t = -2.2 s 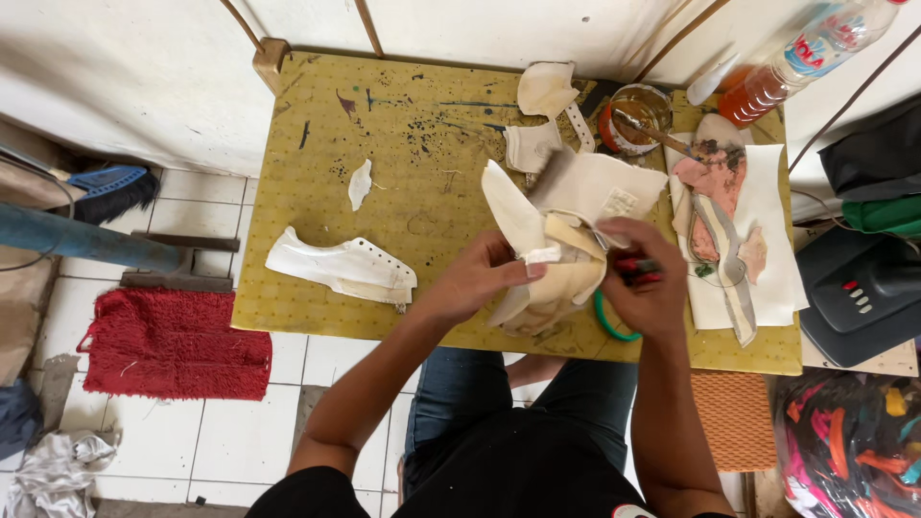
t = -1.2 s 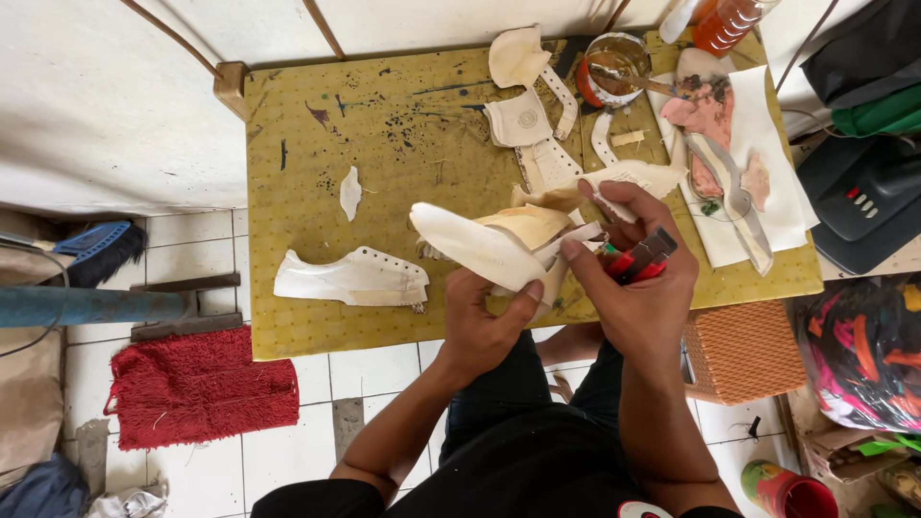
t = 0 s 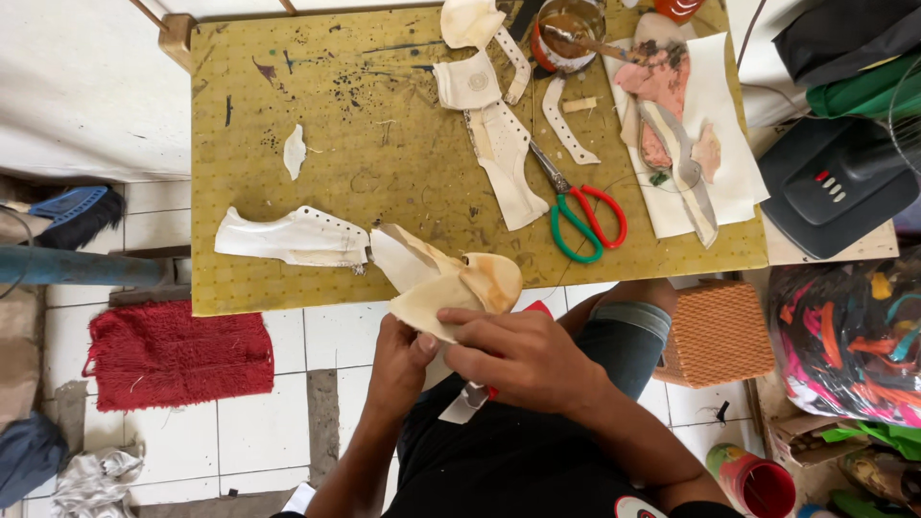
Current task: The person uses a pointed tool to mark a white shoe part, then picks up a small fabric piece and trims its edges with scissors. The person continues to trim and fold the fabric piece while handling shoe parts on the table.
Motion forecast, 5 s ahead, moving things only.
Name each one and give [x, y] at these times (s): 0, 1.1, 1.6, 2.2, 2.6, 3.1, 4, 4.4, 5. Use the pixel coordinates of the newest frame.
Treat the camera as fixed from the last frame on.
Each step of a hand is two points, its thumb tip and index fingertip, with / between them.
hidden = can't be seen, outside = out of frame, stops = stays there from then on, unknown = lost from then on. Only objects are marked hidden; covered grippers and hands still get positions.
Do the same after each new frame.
cream and white shoe upper: [449, 288] [535, 233] [678, 99] [577, 148] [396, 311] [364, 320] [291, 367] [328, 332] [473, 291]
red utility knife: [486, 388] [665, 286] [719, 341] [758, 252] [772, 163] [824, 88] outside [682, 120] [675, 144]
large folded white sheet: [712, 137] [712, 137] [712, 137] [712, 137] [699, 135] [706, 99] [368, 48] [326, 94] [326, 94]
long curved cream and grey strip: [684, 170] [684, 170] [684, 170] [684, 170] [684, 170] [609, 183] [593, 156] stops
left hand: [444, 319]/[463, 299] [531, 233]/[519, 266] [737, 148]/[708, 173] [558, 111]/[556, 137] [350, 315]/[353, 291] [332, 321]/[344, 304] [247, 382]/[262, 358] [286, 341]/[292, 319] [447, 290]/[440, 315]
right hand: [460, 374]/[447, 359] [628, 279]/[624, 258] [683, 329]/[685, 305] [726, 239]/[731, 236] [730, 180]/[766, 190] [780, 85]/[770, 54] outside [655, 120]/[679, 96] [638, 141]/[658, 108]

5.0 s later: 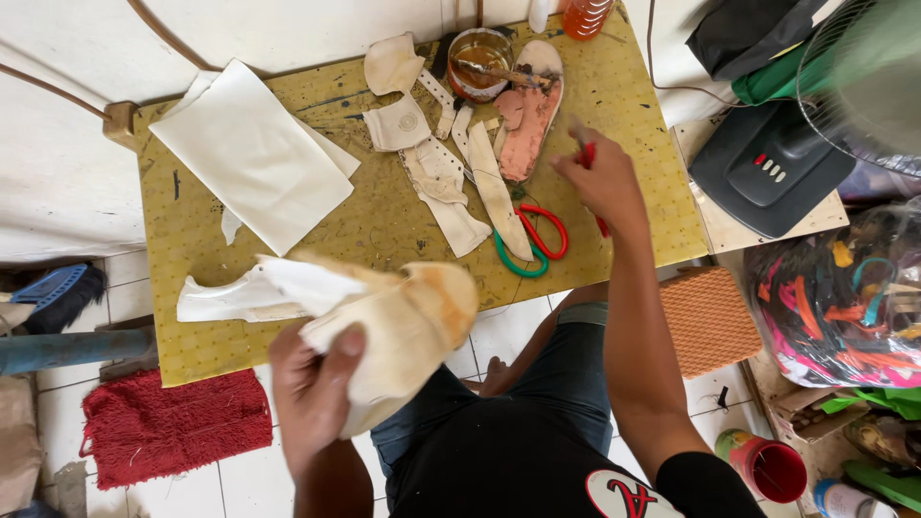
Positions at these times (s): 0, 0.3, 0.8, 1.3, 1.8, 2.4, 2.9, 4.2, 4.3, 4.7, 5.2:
cream and white shoe upper: [389, 328] [507, 244] [594, 212] [608, 160] [599, 160] [612, 158] [609, 153] [616, 153] stops
red utility knife: [589, 155] [650, 266] [711, 246] [697, 188] [687, 209] [732, 180] [677, 93] [709, 196] [709, 192] [709, 190] [699, 189]
left hand: [357, 332]/[362, 355] [483, 225]/[495, 240] [621, 263]/[642, 259] [621, 226]/[628, 219] [598, 206]/[602, 209] [604, 197]/[593, 160] [584, 167]/[572, 153] [454, 265]/[460, 251] [426, 269]/[434, 255] [409, 277]/[412, 266] [560, 234]/[566, 218]
right hand: [552, 157]/[569, 123] [622, 258]/[597, 205] [675, 225]/[684, 196] [643, 181]/[706, 139] [642, 208]/[678, 165] [687, 170]/[700, 141] [639, 86]/[642, 86] [656, 204]/[672, 158] [660, 202]/[678, 159] [661, 197]/[662, 160] [652, 210]/[651, 190]

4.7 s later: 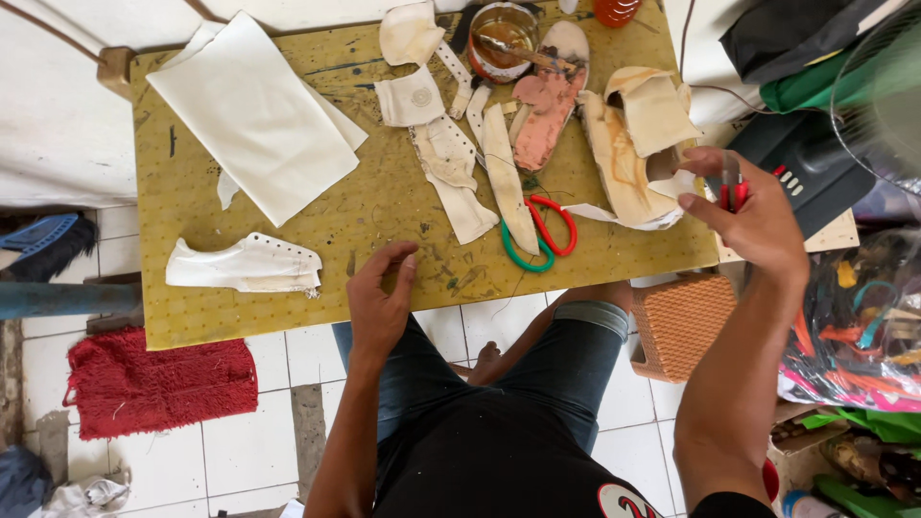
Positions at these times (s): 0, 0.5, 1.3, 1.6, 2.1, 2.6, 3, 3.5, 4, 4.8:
red utility knife: [732, 194] [721, 193] [688, 216] [675, 234] [686, 257] [502, 147] [452, 112] [448, 100] [453, 105] [436, 128]
small squarish white fabric piece: [409, 99] [409, 99] [409, 99] [409, 99] [409, 99] [406, 149] [403, 197] [391, 209] stops
left hand: [410, 258]/[415, 247] [572, 227]/[580, 211] [644, 203]/[640, 186] [639, 199]/[639, 197] [488, 98]/[480, 84] [419, 110]/[401, 105] [371, 195]/[385, 183] [371, 204]/[375, 181] [375, 202]/[364, 202] [380, 229]/[380, 190]
right hand: [681, 197]/[686, 158] [670, 210]/[671, 189] [671, 199]/[670, 197] [657, 214]/[652, 211] [656, 231]/[654, 228] [500, 159]/[504, 128] [452, 123]/[448, 84] [479, 149]/[455, 140] [467, 126]/[472, 140] [404, 209]/[407, 209]

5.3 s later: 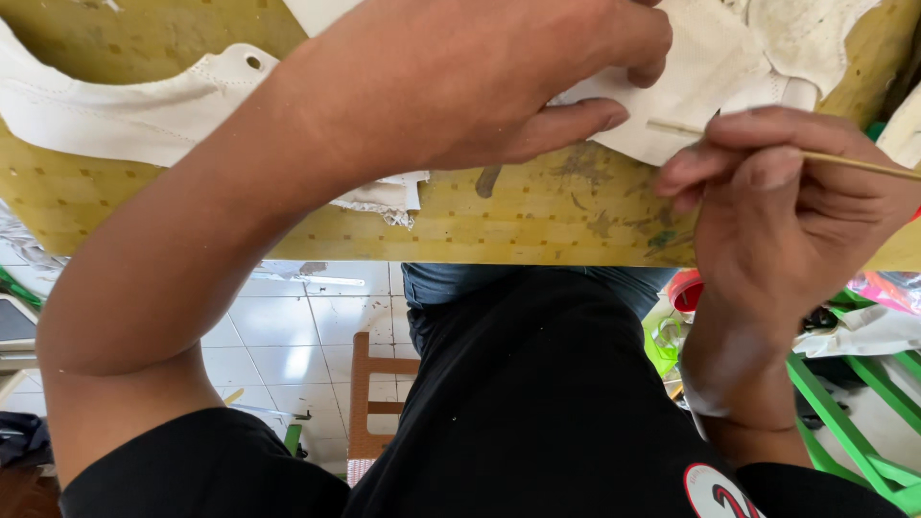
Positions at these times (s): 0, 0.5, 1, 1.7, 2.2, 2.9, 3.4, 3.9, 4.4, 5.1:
small squarish white fabric piece: [688, 86] [675, 82] [683, 82] [680, 69] [682, 68] [684, 63] [688, 62] [658, 93] [666, 85] [668, 84]
thin brass pointed tool: [799, 152] [775, 184] [843, 234] [711, 167] [705, 164] [697, 174] [701, 170] [865, 23] [844, 25] [842, 25]
left hand: [615, 106]/[613, 69] [590, 109]/[602, 70] [603, 104]/[570, 115] [608, 110]/[579, 110] [604, 103]/[579, 108] [604, 105]/[582, 107] [602, 110]/[584, 109] [595, 127]/[601, 64] [592, 126]/[623, 32] [594, 126]/[658, 10]
right hand: [772, 142]/[723, 124] [703, 183]/[643, 171] [788, 253]/[778, 221] [681, 148]/[640, 142] [673, 139]/[632, 135] [654, 155]/[619, 154] [661, 147]/[621, 147] outside outside outside

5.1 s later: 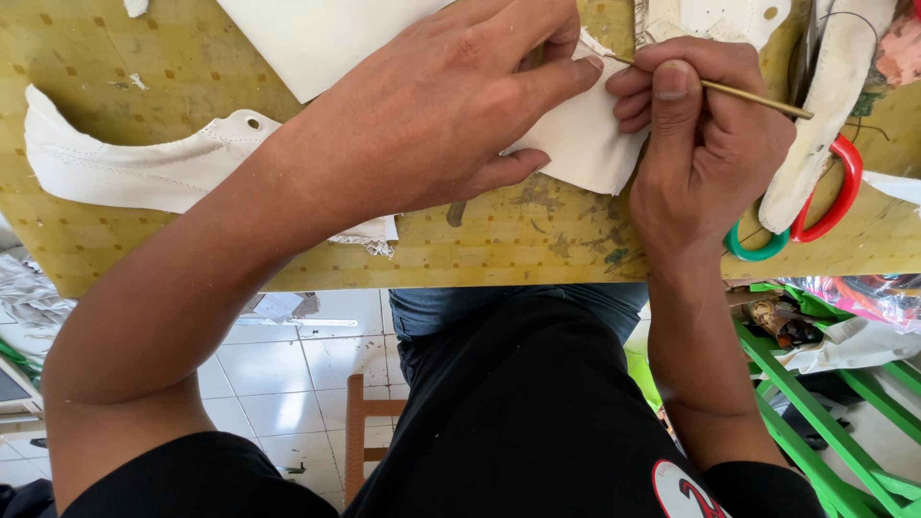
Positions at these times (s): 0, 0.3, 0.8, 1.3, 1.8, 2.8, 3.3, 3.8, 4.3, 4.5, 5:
small squarish white fabric piece: [587, 132] [586, 133] [584, 131] [584, 131] [590, 138] [698, 338] [608, 482] outside outside outside outside
thin brass pointed tool: [708, 85] [707, 85] [705, 85] [711, 88] [792, 136] hidden hidden hidden hidden hidden hidden
left hand: [538, 167]/[573, 77] [539, 170]/[573, 80] [539, 165]/[569, 79] [536, 171]/[568, 82] [583, 85]/[583, 50] [750, 307]/[716, 298] [628, 455]/[631, 445] outside outside outside outside
right hand: [680, 54]/[643, 60] [681, 57]/[643, 57] [683, 54]/[642, 59] [680, 57]/[647, 52] [788, 134]/[738, 73] [762, 101]/[833, 46] [770, 397]/[775, 398] [706, 501]/[724, 508] outside outside outside

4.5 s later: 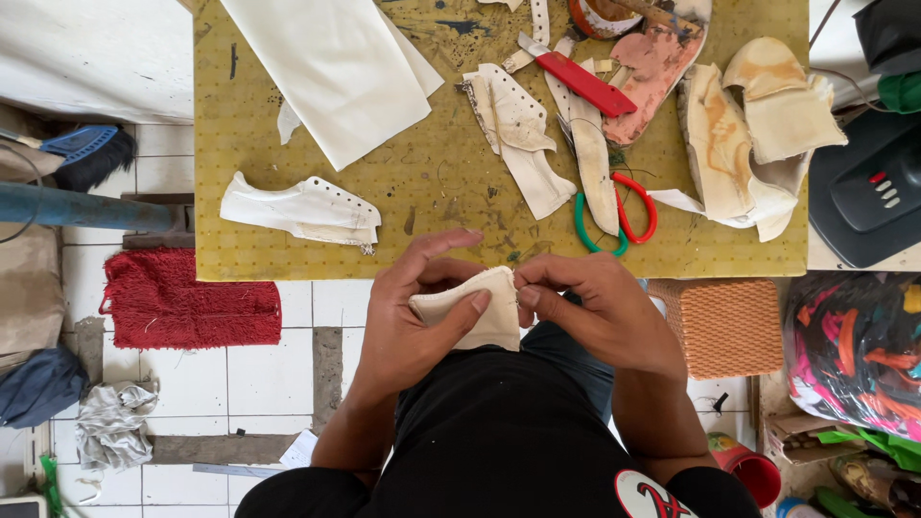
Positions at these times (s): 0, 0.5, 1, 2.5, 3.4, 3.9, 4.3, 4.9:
small squarish white fabric piece: [475, 307] [502, 306] [496, 329] [462, 291] [477, 286] [517, 282] [547, 298] [550, 309]
left hand: [487, 296]/[479, 237] [518, 304]/[517, 254] [523, 319]/[526, 304] [459, 265]/[453, 254] [484, 254]/[452, 218] [513, 277]/[517, 305] [519, 292]/[534, 265] [564, 325]/[542, 281]
right hand: [520, 290]/[508, 304] [539, 280]/[524, 283] [530, 303]/[522, 291] [502, 342]/[494, 298] [517, 325]/[504, 306] [567, 281]/[549, 285] [579, 321]/[563, 265] [554, 295]/[554, 283]

